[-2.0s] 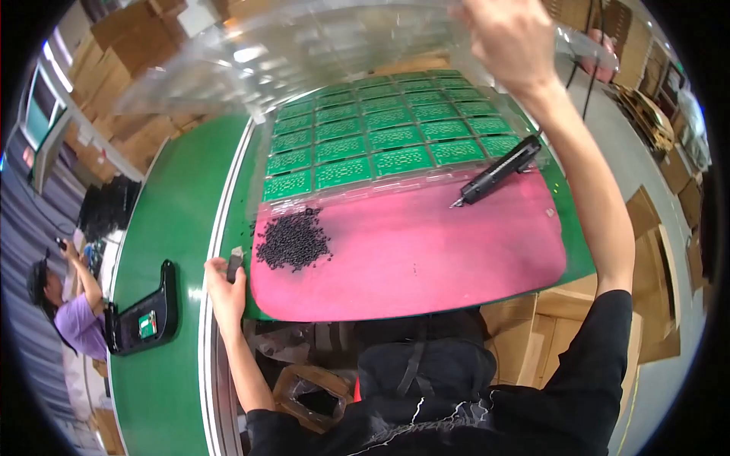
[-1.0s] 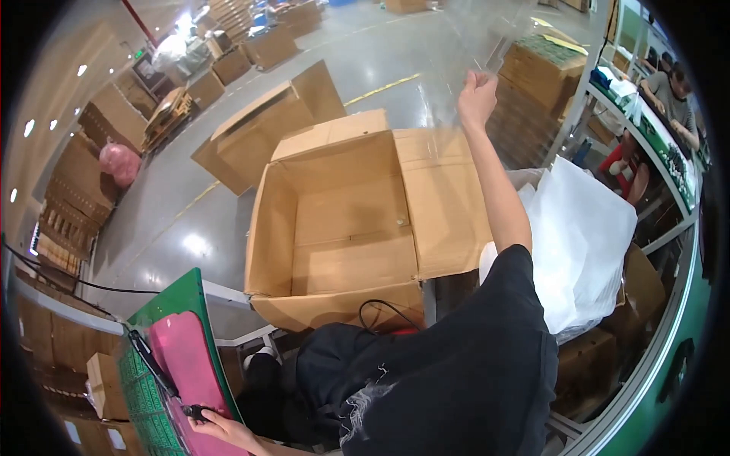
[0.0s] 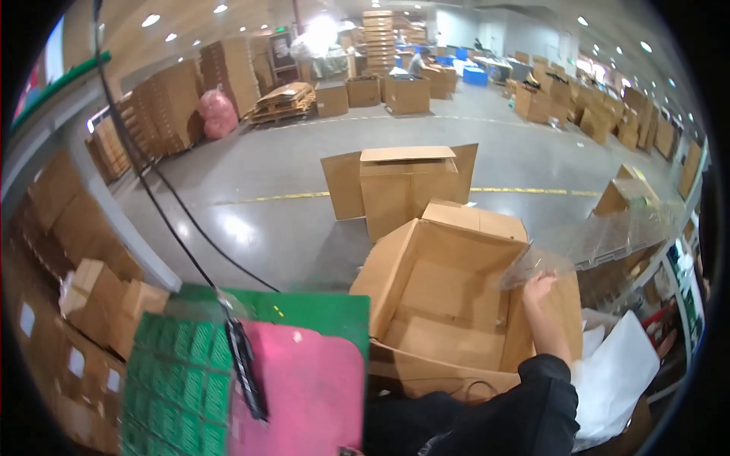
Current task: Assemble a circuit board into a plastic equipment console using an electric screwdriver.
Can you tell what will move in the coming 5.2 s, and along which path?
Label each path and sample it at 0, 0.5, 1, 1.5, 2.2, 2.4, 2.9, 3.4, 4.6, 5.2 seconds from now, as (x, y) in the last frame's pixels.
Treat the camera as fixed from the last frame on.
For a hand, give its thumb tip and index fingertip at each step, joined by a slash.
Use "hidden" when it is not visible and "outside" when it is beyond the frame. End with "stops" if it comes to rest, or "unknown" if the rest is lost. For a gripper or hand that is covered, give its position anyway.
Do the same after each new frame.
clear plastic tray: (593, 242) (557, 223) (549, 229) (554, 224) (564, 208) (605, 212) (609, 272) (588, 251) stops
black utility knife: (346, 451) (324, 427) (434, 306) (449, 172) (532, 118) (534, 159) (509, 357) (499, 343) (422, 155) (457, 149)
large cardboard box: (456, 296) (456, 296) (456, 296) (456, 296) (456, 296) (456, 296) (424, 303) (417, 298) (398, 227) (428, 254)
left hand: (358, 453)/(332, 444) (338, 428)/(336, 419) (452, 305)/(444, 307) (455, 169)/(465, 169) (523, 109)/(535, 110) (539, 158)/(535, 168) (513, 370)/(509, 353) (503, 350)/(498, 341) (426, 150)/(420, 156) (457, 146)/(453, 153)
right hand: (541, 263)/(553, 265) (537, 245)/(546, 246) (563, 242)/(564, 244) (569, 195)/(577, 205) (618, 215)/(624, 209) (641, 211)/(643, 211) (616, 265)/(619, 269) (590, 278)/(602, 271) (607, 219)/(609, 216) (577, 250)/(577, 249)

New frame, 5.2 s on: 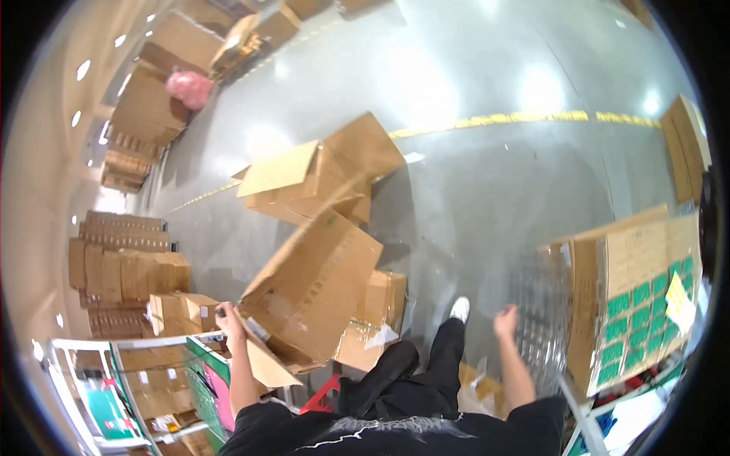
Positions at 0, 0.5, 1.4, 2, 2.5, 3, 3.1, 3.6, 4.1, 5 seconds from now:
black utility knife: (221, 312) (251, 241) (189, 195) (226, 213) (198, 161) (222, 131) (224, 135) (231, 135) (247, 137) (254, 139)
large cardboard box: (302, 296) (327, 268) (206, 130) (254, 141) (254, 141) (254, 141) (254, 141) (254, 141) (254, 141) (245, 141)
left hand: (225, 303)/(227, 305) (257, 231)/(257, 235) (189, 189)/(190, 191) (227, 207)/(229, 207) (202, 159)/(203, 159) (200, 163)/(202, 164) (202, 169)/(204, 170) (209, 171)/(209, 171) (225, 140)/(226, 141) (230, 142)/(230, 143)
right hand: (499, 314)/(504, 308) (330, 284)/(322, 304) (205, 127)/(212, 110) (225, 181)/(228, 181) (194, 157)/(197, 161) (220, 133)/(223, 132) (223, 134)/(226, 132) (231, 135)/(232, 134) (247, 137)/(247, 136) (253, 139)/(258, 137)

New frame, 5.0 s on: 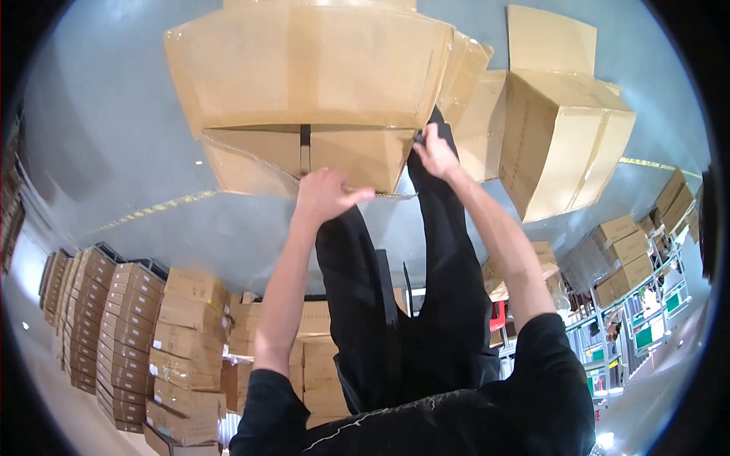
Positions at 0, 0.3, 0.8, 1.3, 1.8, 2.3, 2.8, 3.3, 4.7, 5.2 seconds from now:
black utility knife: (420, 138) (417, 136) (482, 26) (452, 74) (438, 123) (364, 87) (242, 52) (224, 114) (183, 105) (331, 109)
large cardboard box: (314, 103) (312, 97) (322, 97) (328, 125) (346, 123) (348, 86) (314, 99) (304, 103) (309, 96) (304, 104)
left hand: (366, 193)/(343, 183) (365, 131)/(351, 122) (365, 144)/(362, 110) (366, 146)/(367, 113) (373, 142)/(375, 118) (371, 153)/(373, 122) (387, 150)/(379, 152) (388, 176)/(392, 174) (323, 109)/(306, 95) (314, 198)/(319, 196)
right hand: (421, 141)/(432, 133) (416, 139)/(425, 130) (483, 36)/(480, 42) (455, 77)/(456, 86) (431, 129)/(442, 132) (465, 98)/(468, 98) (246, 49)/(234, 42) (225, 110)/(223, 114) (198, 107)/(189, 105) (319, 110)/(330, 106)

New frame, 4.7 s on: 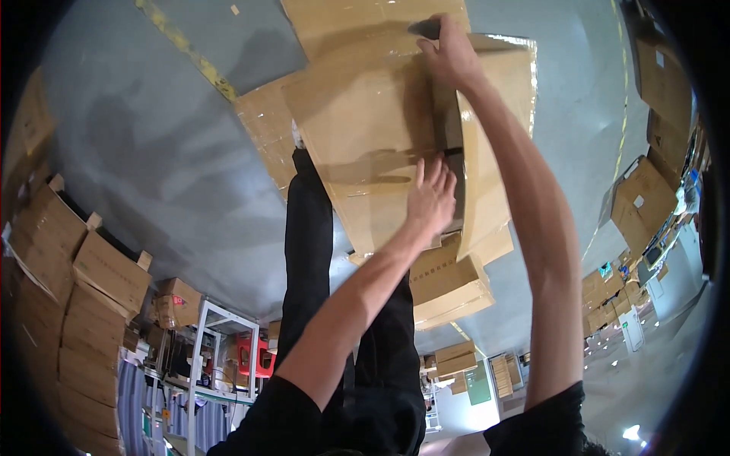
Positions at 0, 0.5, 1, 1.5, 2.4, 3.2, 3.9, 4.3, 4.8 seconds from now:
black utility knife: (425, 28) (412, 170) (401, 201) (357, 175) (592, 344) hidden hidden hidden hidden
large cardboard box: (411, 142) (397, 140) (428, 156) (418, 172) (615, 321) hidden hidden hidden hidden
left hand: (457, 196)/(455, 172) (402, 242)/(398, 241) (369, 174)/(411, 140) (349, 165)/(393, 132) unknown
right hand: (424, 51)/(426, 37) (409, 162)/(407, 163) (408, 181)/(401, 171) (366, 185)/(371, 173) (606, 336)/(606, 326) unknown

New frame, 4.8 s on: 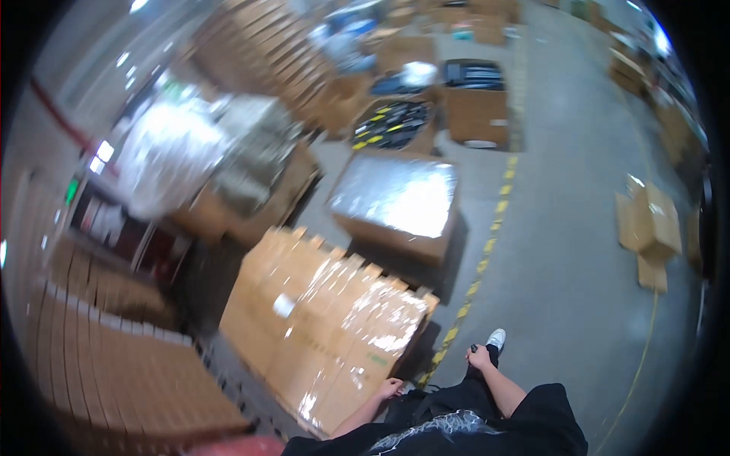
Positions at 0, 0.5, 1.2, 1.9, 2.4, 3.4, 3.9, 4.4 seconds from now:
black utility knife: (474, 349) (578, 352) (633, 268) (672, 223) (675, 240) (637, 207) (643, 207) (640, 240)
left hand: (403, 380)/(405, 381) (511, 285)/(509, 288) (629, 214)/(625, 217) (648, 140)/(647, 142) (671, 177)/(670, 179) (653, 216)/(654, 220) stops
right hand: (468, 351)/(469, 353) (574, 345)/(574, 344) (632, 266)/(630, 267) (673, 218)/(671, 225) (675, 238)/(674, 242) (638, 205)/(636, 208) (644, 205)/(642, 207) (640, 241)/(640, 238)

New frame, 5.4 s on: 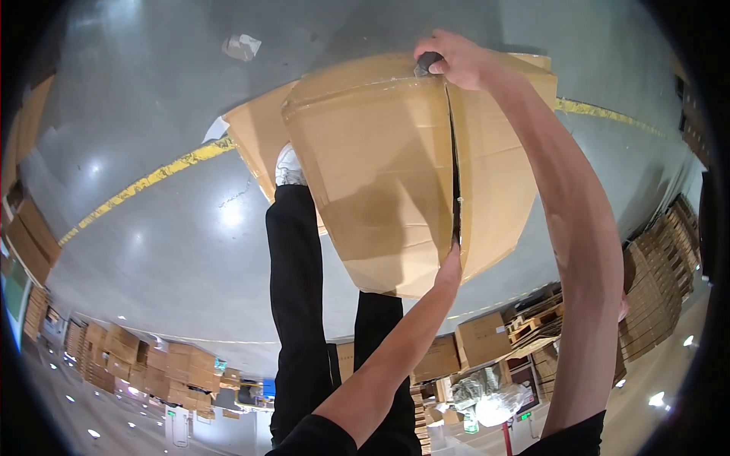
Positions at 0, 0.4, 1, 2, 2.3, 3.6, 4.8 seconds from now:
black utility knife: (428, 62) (547, 70) (438, 188) (405, 321) (434, 377) (527, 417) (530, 330)
large cardboard box: (411, 171) (432, 174) (402, 188) (452, 223) (462, 335) (542, 370) (541, 335)
left hand: (448, 271)/(452, 253) (470, 273)/(478, 254) (366, 310)/(371, 288) (390, 190)/(447, 175) outside/(468, 421) (584, 386)/(584, 387) (552, 339)/(549, 338)
right hand: (436, 62)/(419, 55) (545, 62)/(541, 61) (428, 175)/(429, 176) (404, 318)/(406, 311) (448, 372)/(440, 369) (532, 416)/(532, 414) (535, 330)/(530, 327)

